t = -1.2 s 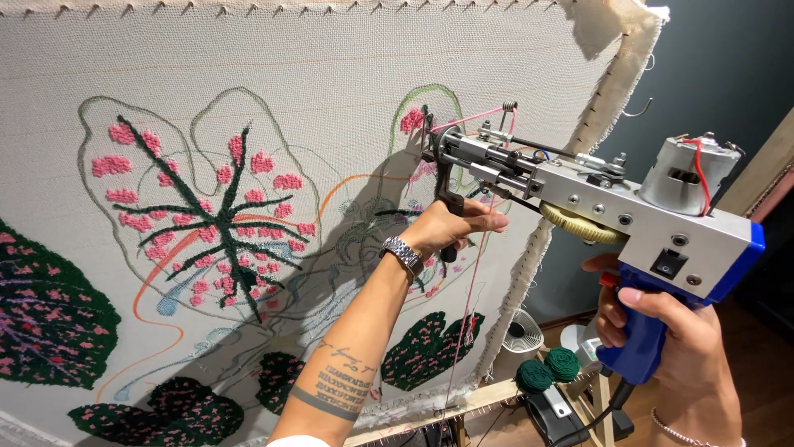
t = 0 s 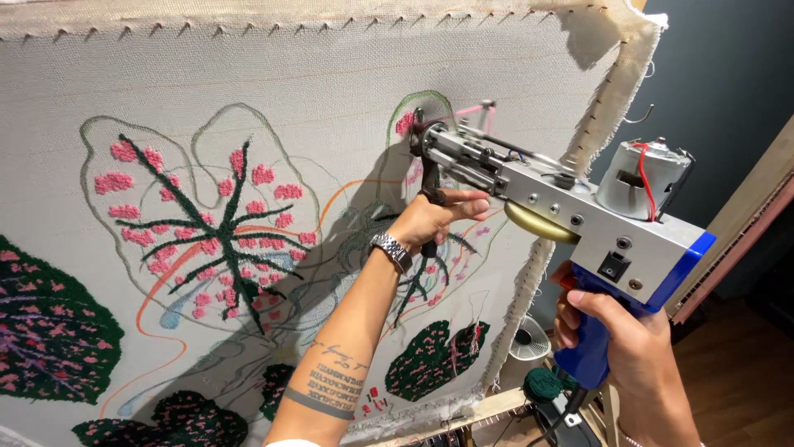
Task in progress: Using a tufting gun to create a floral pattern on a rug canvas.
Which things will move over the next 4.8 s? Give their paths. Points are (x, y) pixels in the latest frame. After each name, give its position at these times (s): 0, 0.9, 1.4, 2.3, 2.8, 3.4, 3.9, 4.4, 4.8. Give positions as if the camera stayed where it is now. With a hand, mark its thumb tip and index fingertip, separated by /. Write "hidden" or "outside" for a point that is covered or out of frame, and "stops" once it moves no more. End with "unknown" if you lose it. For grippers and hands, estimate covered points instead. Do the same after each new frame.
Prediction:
blue and silver tufting gun: (581, 227) (628, 239) (627, 256) (641, 243) (641, 240) (583, 235) (585, 234) (587, 233) (601, 230)
left hand: (481, 205)/(485, 202) (497, 228)/(510, 215) (507, 245)/(510, 242) (512, 239)/(506, 243) (513, 237)/(508, 239) (492, 208)/(496, 210) (488, 205)/(491, 210) (490, 209)/(493, 209) (491, 212)/(492, 210)
right hand: (576, 293)/(562, 279) (642, 319)/(611, 286) (625, 324)/(604, 306) (639, 316)/(612, 291) (639, 317)/(610, 292) (576, 306)/(575, 286) (575, 301)/(575, 283) (576, 302)/(578, 286) (590, 301)/(593, 280)

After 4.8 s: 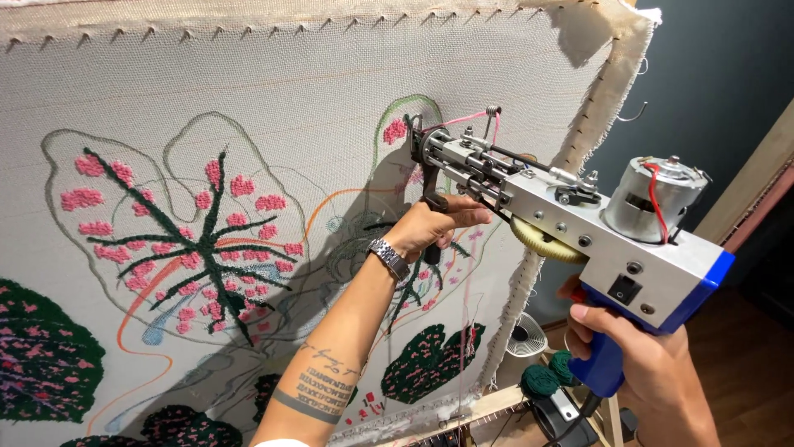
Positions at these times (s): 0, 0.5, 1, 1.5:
blue and silver tufting gun: (595, 236) (616, 237) (648, 259) (643, 264)
left hand: (483, 217)/(484, 214) (478, 231)/(493, 219) (503, 247)/(512, 244) (496, 257)/(507, 253)
right hand: (584, 310)/(587, 287) (605, 307)/(589, 281) (648, 347)/(626, 322) (646, 349)/(625, 325)

